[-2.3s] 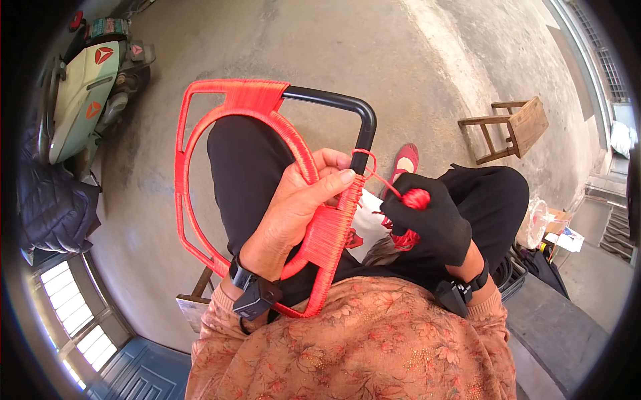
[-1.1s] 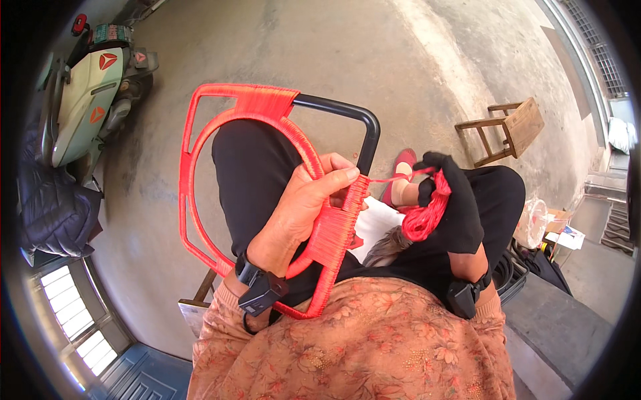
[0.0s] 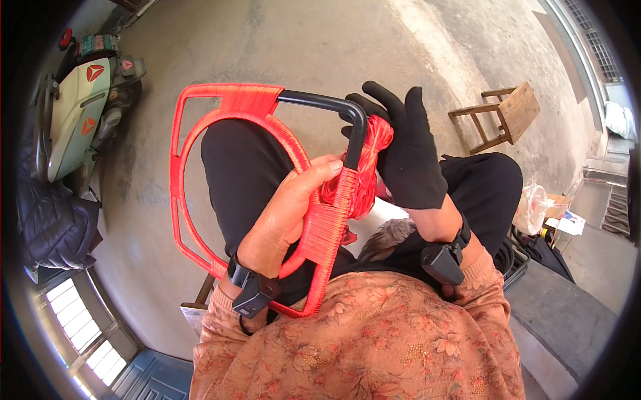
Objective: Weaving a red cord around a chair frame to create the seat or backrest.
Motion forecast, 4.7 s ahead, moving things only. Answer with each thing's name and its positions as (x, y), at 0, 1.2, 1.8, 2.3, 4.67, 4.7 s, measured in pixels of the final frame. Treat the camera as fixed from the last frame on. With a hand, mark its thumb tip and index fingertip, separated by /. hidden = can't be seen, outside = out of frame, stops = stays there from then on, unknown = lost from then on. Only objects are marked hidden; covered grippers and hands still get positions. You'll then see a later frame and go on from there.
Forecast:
bundle of red cord: (368, 163) (323, 144) (312, 142) (348, 134) (439, 210) (445, 214)
left hand: (335, 162)/(353, 160) (336, 172)/(337, 142) (326, 165)/(319, 133) (324, 162)/(315, 129) (348, 175)/(352, 174) (348, 175)/(351, 174)
right hand: (405, 95)/(367, 92) (377, 125)/(369, 116) (391, 145)/(370, 129) (365, 125)/(373, 88) (454, 164)/(433, 158) (464, 167)/(442, 160)

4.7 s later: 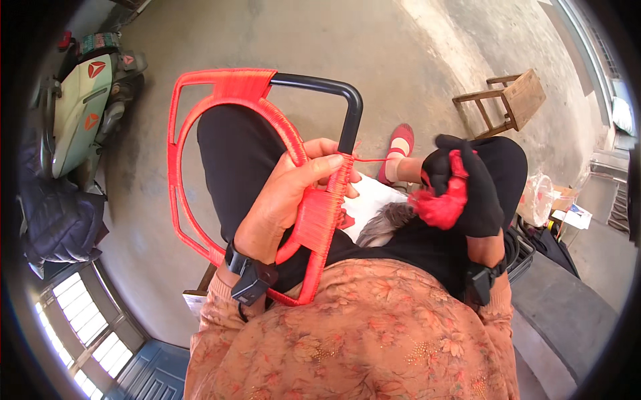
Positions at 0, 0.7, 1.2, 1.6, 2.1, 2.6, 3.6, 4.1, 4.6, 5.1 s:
red-wrapped metal chair frame: (296, 150) (277, 172) (342, 161) (338, 157) (350, 154) (340, 156) (326, 158) (323, 159) (322, 155) (324, 148)
bundle of red cord: (445, 197) (557, 201) (391, 226) (461, 185) (377, 138) (389, 139) (405, 186) (459, 236) (457, 210) (377, 217)
left hand: (339, 154)/(344, 154) (318, 175)/(334, 173) (387, 182)/(393, 174) (375, 166)/(377, 176) (382, 180)/(385, 163) (384, 180)/(389, 168) (372, 179)/(370, 172) (366, 178)/(364, 170) (365, 168)/(362, 169) (356, 160)/(356, 138)
right hand: (464, 148)/(440, 141) (580, 189)/(578, 172) (405, 239)/(400, 216) (466, 188)/(470, 152) (397, 163)/(386, 151) (429, 193)/(428, 163) (406, 164)/(394, 162) (444, 227)/(443, 219) (460, 178)/(450, 175) (361, 207)/(352, 194)

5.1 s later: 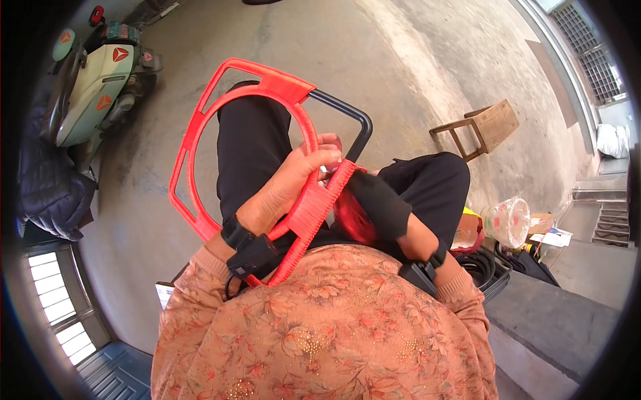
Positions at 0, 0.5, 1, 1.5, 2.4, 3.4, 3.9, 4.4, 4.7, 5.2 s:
bundle of red cord: (350, 208) (328, 145) (380, 156) (452, 218) (398, 199) (398, 196) (422, 193) (337, 127) (360, 136) (358, 134)
left hand: (334, 148)/(336, 138) (334, 152)/(337, 135) (341, 160)/(345, 149) (339, 161)/(342, 165) (343, 165)/(349, 161) (340, 152)/(346, 158) (342, 156)/(342, 164) (331, 151)/(336, 138) (336, 153)/(343, 144) (342, 159)/(347, 158)
right hand: (336, 196)/(329, 188) (356, 142)/(383, 101) (397, 160)/(413, 133) (452, 208)/(450, 195) (424, 178)/(408, 171) (413, 167)/(410, 175) (438, 170)/(429, 172) (352, 139)/(349, 110) (356, 153)/(354, 126) (393, 162)/(387, 150)

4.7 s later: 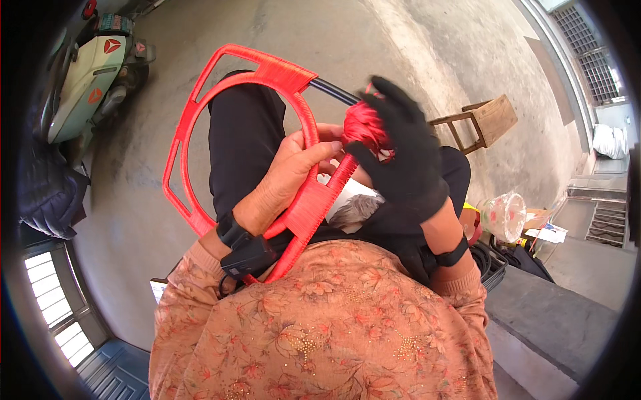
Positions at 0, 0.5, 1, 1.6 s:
bundle of red cord: (365, 128) (360, 126) (461, 191) (410, 206)
left hand: (337, 145)/(344, 136) (344, 151)/(349, 150) (345, 152)/(343, 152) (344, 154)/(340, 151)
right hand: (359, 145)/(359, 117) (395, 155)/(389, 143) (461, 189)/(472, 162) (395, 209)/(393, 206)

